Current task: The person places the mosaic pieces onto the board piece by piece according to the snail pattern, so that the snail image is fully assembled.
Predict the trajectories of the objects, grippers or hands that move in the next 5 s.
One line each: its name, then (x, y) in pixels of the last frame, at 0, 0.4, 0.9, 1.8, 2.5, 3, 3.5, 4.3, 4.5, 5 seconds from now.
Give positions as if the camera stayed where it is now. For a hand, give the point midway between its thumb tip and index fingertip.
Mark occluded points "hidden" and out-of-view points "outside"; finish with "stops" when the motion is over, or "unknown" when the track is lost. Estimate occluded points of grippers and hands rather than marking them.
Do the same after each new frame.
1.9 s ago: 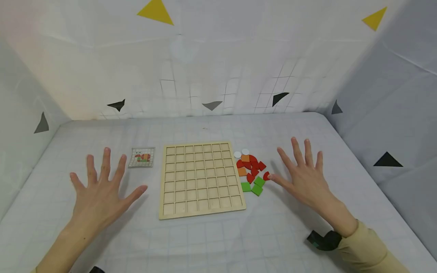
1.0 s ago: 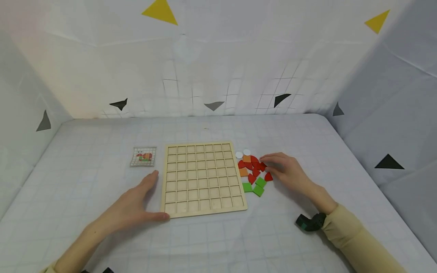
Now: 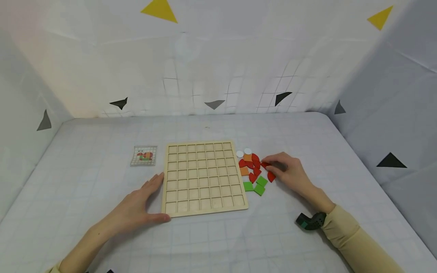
red quarter-circle tile: (265, 165) (265, 164) (264, 164) (246, 161) (223, 161) stops
right hand: (270, 165) (269, 166) (269, 166) (250, 161) (226, 162) (224, 163) (225, 162) (230, 159) (244, 155) (256, 159)

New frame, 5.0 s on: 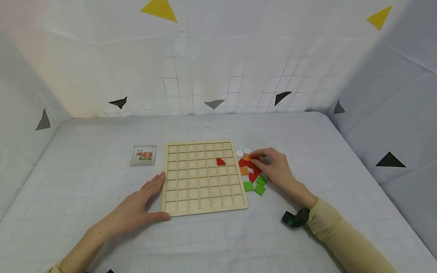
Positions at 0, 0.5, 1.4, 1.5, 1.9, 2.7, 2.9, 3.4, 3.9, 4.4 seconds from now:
orange square tile: (247, 158) (247, 157) (247, 157) (248, 157) (251, 155) (251, 156) (251, 156) (252, 155) (231, 162) (216, 162)
right hand: (256, 158) (255, 160) (256, 159) (257, 158) (259, 157) (259, 158) (259, 158) (258, 157) (237, 163) (223, 161)

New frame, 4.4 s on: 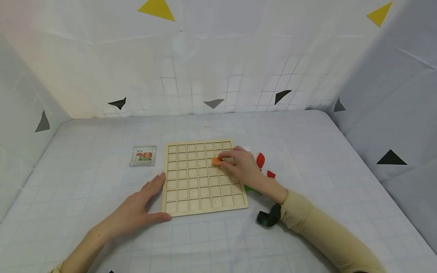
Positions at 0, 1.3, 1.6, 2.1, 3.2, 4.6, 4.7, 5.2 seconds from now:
red quarter-circle tile: (250, 163) (250, 163) (250, 163) hidden (249, 163) (250, 161) (251, 160) (233, 164)
right hand: (223, 161) (218, 162) (218, 162) (234, 151) (256, 164) (257, 161) (258, 160) (239, 165)

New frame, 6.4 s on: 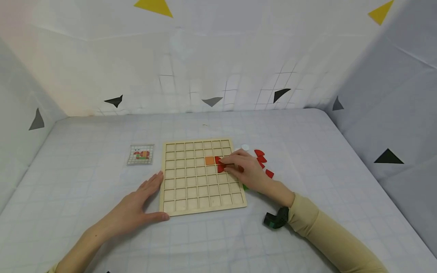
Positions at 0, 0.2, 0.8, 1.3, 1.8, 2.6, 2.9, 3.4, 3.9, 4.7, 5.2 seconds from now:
orange square tile: (243, 169) (243, 169) (243, 169) (243, 169) (243, 169) (243, 169) (243, 169) (243, 168) (244, 168) (221, 166) (212, 167)
right hand: (227, 166) (228, 166) (228, 166) (234, 159) (253, 164) (251, 171) (251, 171) (251, 171) (251, 170) (227, 166) (217, 168)

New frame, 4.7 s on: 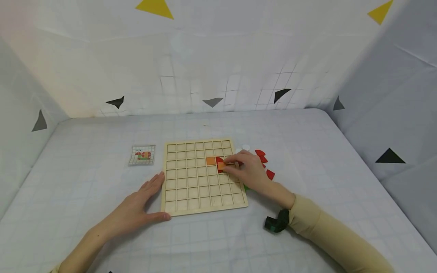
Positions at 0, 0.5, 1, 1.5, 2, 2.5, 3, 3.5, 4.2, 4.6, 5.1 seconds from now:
orange square tile: (222, 166) (213, 167) stops
red quarter-circle tile: (242, 161) (242, 161) (242, 161) (242, 161) (242, 161) (242, 161) (242, 161) (242, 161) (242, 161) (242, 158) (218, 166)
right hand: (228, 166) (218, 168) (218, 171) (218, 171) (218, 170) (239, 157) (268, 151) (266, 154) (248, 161) (248, 159) (224, 165)

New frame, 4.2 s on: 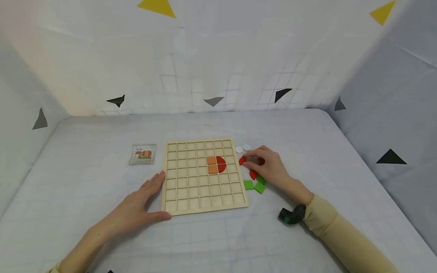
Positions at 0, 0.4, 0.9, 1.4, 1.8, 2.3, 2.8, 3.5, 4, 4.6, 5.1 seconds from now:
red quarter-circle tile: (242, 161) (242, 158) (218, 165) (205, 162) stops
right hand: (249, 161) (249, 158) (225, 164) (211, 163) (208, 161) (208, 162) (208, 160) (243, 159) (259, 174) stops

